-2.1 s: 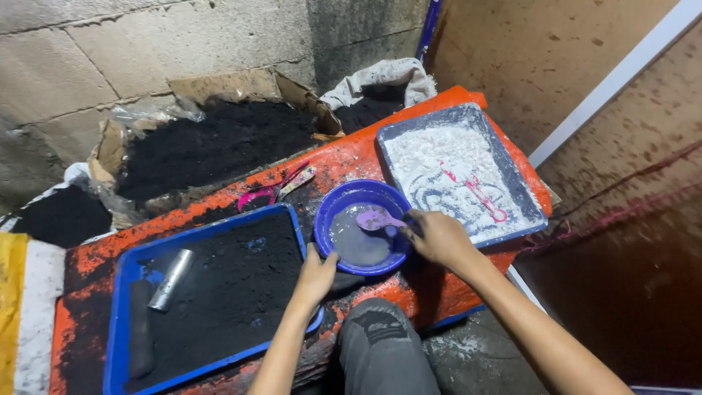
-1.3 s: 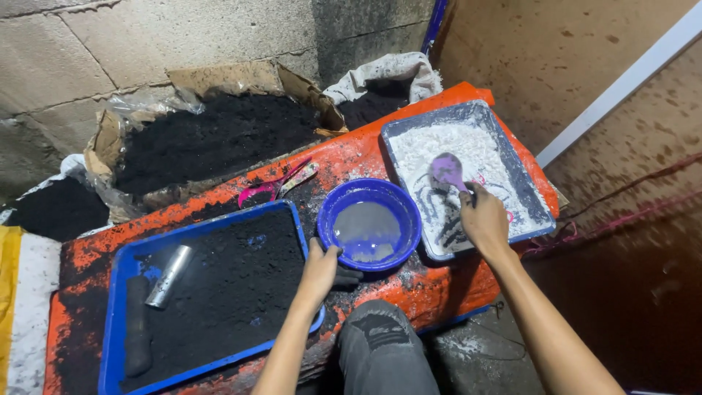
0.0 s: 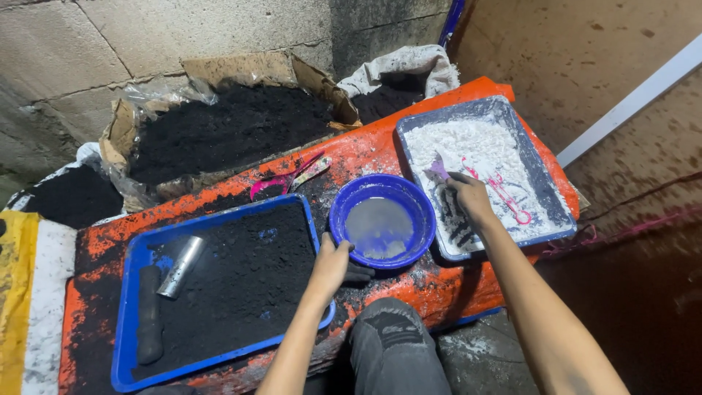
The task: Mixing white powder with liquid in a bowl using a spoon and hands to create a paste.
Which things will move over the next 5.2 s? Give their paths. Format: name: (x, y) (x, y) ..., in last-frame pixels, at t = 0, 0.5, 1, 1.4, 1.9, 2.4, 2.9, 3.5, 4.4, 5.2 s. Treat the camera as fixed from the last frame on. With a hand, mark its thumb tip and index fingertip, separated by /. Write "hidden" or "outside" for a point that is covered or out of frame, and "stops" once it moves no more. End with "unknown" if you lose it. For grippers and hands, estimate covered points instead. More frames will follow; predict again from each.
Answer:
light purple plastic scoop: (440, 170) (467, 169) (460, 183) (407, 216) (395, 212) (402, 237) (388, 221) (389, 226) (464, 194) (436, 163)
right hand: (445, 181)/(446, 174) (477, 185)/(477, 177) (483, 196)/(480, 190) (434, 233)/(429, 223) (431, 232)/(417, 218) (425, 236)/(419, 224) (416, 236)/(411, 223) (422, 244)/(405, 229) (488, 207)/(481, 200) (437, 178)/(438, 172)

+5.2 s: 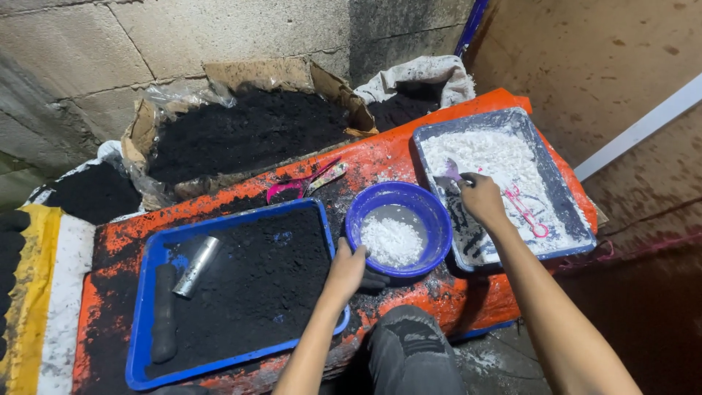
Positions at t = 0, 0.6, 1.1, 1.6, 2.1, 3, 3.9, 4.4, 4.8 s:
light purple plastic scoop: (453, 172) (451, 168) (469, 180) (419, 205) (411, 221) (530, 244) (457, 190) (445, 162) (446, 161)
right hand: (455, 188)/(455, 181) (461, 181)/(460, 177) (488, 197)/(486, 191) (460, 230)/(442, 216) (444, 248)/(432, 229) (554, 249)/(558, 239) (466, 212)/(465, 203) (457, 175)/(457, 170) (449, 171)/(453, 170)

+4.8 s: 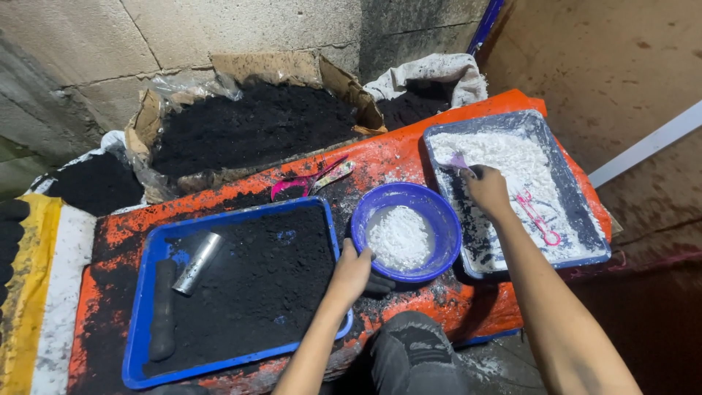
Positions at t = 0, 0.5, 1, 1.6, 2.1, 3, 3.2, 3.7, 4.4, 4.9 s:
light purple plastic scoop: (457, 162) (481, 178) (418, 215) (416, 235) (494, 153) (456, 160) (457, 162) (469, 183) (422, 214) (433, 221)
left hand: (373, 252)/(350, 242) (374, 254)/(351, 242) (373, 253)/(350, 243) (370, 252)/(349, 241) (374, 251)/(351, 241) (370, 251)/(349, 241) (372, 252)/(351, 242) (374, 247)/(351, 245) (516, 361)/(567, 337) (384, 255)/(346, 232)
right hand: (460, 173)/(463, 172) (496, 192)/(496, 190) (456, 237)/(439, 225) (451, 248)/(439, 239) (511, 173)/(510, 168) (466, 173)/(464, 173) (467, 173)/(463, 175) (489, 201)/(487, 196) (437, 224)/(440, 222) (456, 248)/(458, 225)

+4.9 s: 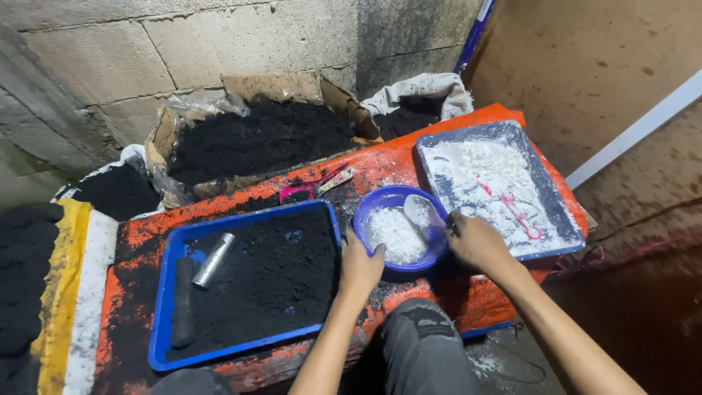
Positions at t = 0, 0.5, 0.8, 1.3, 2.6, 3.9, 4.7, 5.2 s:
purple plastic bowl: (400, 227) (384, 235) (321, 244) (259, 266) (266, 282) (275, 283) stops
light purple plastic scoop: (426, 214) (405, 209) (352, 226) (279, 251) (297, 247) (304, 287) hidden hidden
left hand: (383, 246)/(348, 227) (346, 248)/(320, 235) (276, 266)/(246, 251) (221, 298)/(180, 289) (209, 300)/(187, 288) (222, 297)/(211, 289) (221, 292)/(219, 279) (222, 293)/(220, 280)
right hand: (446, 236)/(448, 217) (427, 234)/(432, 210) (380, 250)/(371, 222) (312, 271)/(303, 243) (322, 261)/(317, 230) (309, 301)/(320, 298) (307, 292)/(318, 291) (301, 299)/(314, 293)

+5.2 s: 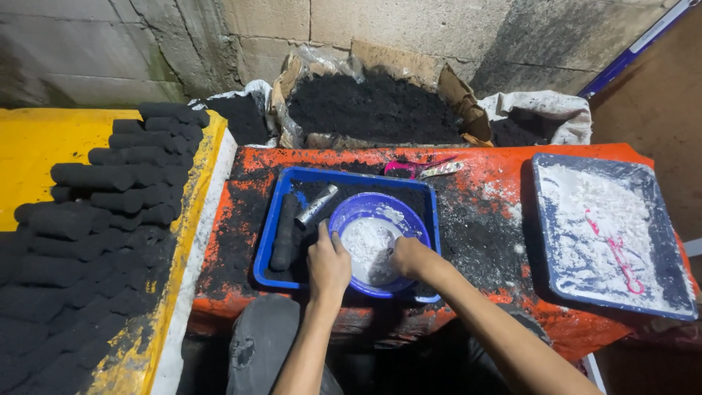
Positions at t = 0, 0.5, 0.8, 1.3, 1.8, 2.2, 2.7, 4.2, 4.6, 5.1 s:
light purple plastic scoop: hidden hidden hidden (391, 242) (408, 230) (419, 252) (406, 262) (415, 228) (402, 231) (396, 231)
right hand: (391, 266)/(402, 265) (392, 269)/(399, 262) (388, 268)/(395, 268) (402, 245)/(411, 252) (420, 241)/(426, 244) (424, 255)/(438, 263) (407, 262)/(421, 267) (424, 238)/(422, 220) (405, 239)/(410, 237) (403, 234)/(404, 232)

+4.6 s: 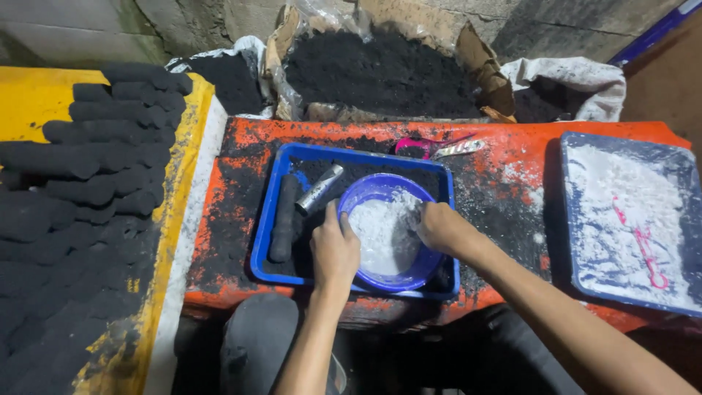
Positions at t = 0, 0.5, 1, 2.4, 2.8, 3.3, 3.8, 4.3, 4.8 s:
light purple plastic scoop: (417, 222) (409, 220) (407, 223) (398, 219) (399, 216) (403, 216) (393, 213) (389, 225) (426, 242)
left hand: (340, 215)/(339, 203) (344, 214)/(340, 204) (344, 215)/(337, 204) (392, 267)/(377, 230) (376, 280)/(349, 245) (349, 291)/(309, 259) (346, 222)/(328, 212) (339, 221)/(325, 211) (338, 222)/(326, 212)
right hand: (420, 232)/(425, 228) (417, 224)/(417, 220) (411, 228)/(414, 224) (400, 230)/(408, 228) (402, 226)/(407, 224) (404, 232)/(406, 225) (396, 231)/(396, 224) (387, 244)/(391, 226) (418, 237)/(424, 247)

